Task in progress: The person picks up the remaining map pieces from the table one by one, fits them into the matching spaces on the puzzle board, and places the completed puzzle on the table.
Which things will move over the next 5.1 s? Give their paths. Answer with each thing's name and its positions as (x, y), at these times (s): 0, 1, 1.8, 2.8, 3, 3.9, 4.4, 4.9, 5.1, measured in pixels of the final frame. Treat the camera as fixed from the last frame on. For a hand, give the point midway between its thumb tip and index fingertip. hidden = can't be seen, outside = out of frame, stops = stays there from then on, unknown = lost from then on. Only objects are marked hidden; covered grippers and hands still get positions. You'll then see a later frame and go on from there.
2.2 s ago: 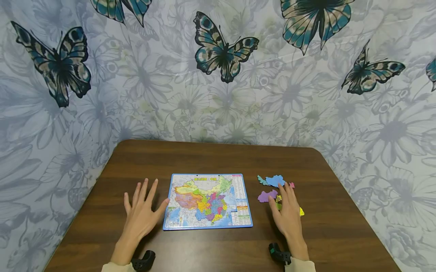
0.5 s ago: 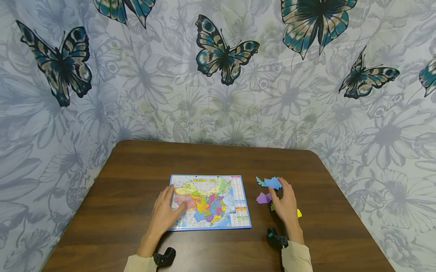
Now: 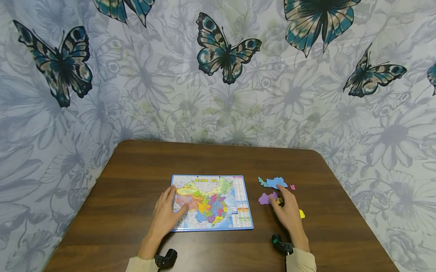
right hand: (275, 193) (268, 199) (269, 198) (268, 199) (268, 200) (266, 203) (266, 202) (278, 202) (284, 203)

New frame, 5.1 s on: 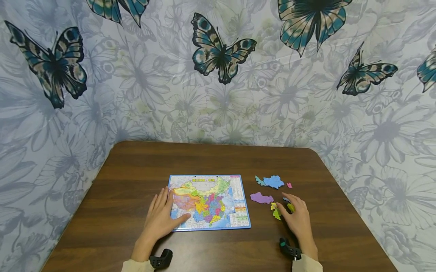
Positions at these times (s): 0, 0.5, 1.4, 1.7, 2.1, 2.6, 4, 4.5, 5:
bright yellow map puzzle piece: (291, 208) (291, 208) (295, 208) (294, 207) (292, 205) (289, 203) (277, 197) (269, 197) (265, 196)
right hand: (281, 201) (292, 203) (292, 206) (293, 206) (292, 204) (287, 203) (276, 198) (268, 198) (265, 197)

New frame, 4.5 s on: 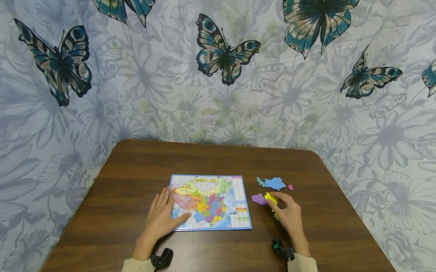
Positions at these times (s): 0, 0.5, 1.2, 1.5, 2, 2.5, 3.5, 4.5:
bright yellow map puzzle piece: (271, 199) (268, 198) (261, 195) (257, 194) (251, 193) (247, 193) (240, 193) (234, 191)
right hand: (270, 200) (266, 199) (258, 197) (254, 195) (247, 195) (243, 195) (237, 194) (231, 194)

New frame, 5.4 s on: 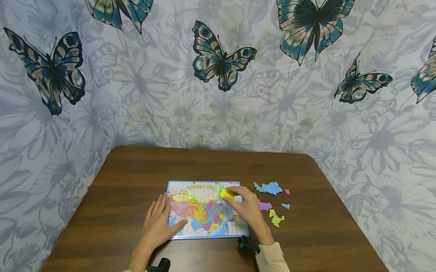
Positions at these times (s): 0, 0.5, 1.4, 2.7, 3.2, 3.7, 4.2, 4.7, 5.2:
bright yellow map puzzle piece: (228, 195) (224, 194) (216, 194) (201, 200) (198, 202) (197, 203) (195, 204) stops
right hand: (224, 197) (221, 196) (213, 196) (198, 201) (194, 204) (192, 205) stops

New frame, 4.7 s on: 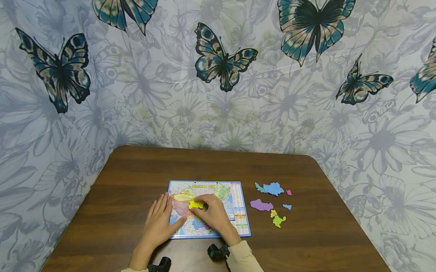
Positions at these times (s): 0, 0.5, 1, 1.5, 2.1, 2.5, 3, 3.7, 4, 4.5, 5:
right hand: (191, 207) (192, 207) (194, 207) (193, 207) (192, 206) (192, 208) (196, 206) (196, 208) (195, 208) (196, 206) (201, 204)

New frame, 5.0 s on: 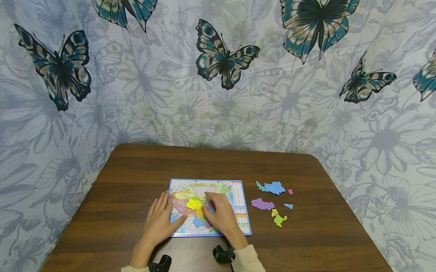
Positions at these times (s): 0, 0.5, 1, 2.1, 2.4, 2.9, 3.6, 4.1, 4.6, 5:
right hand: (202, 203) (202, 204) (203, 205) (203, 206) (203, 207) (203, 207) (203, 206) (208, 204) (217, 203) (226, 201)

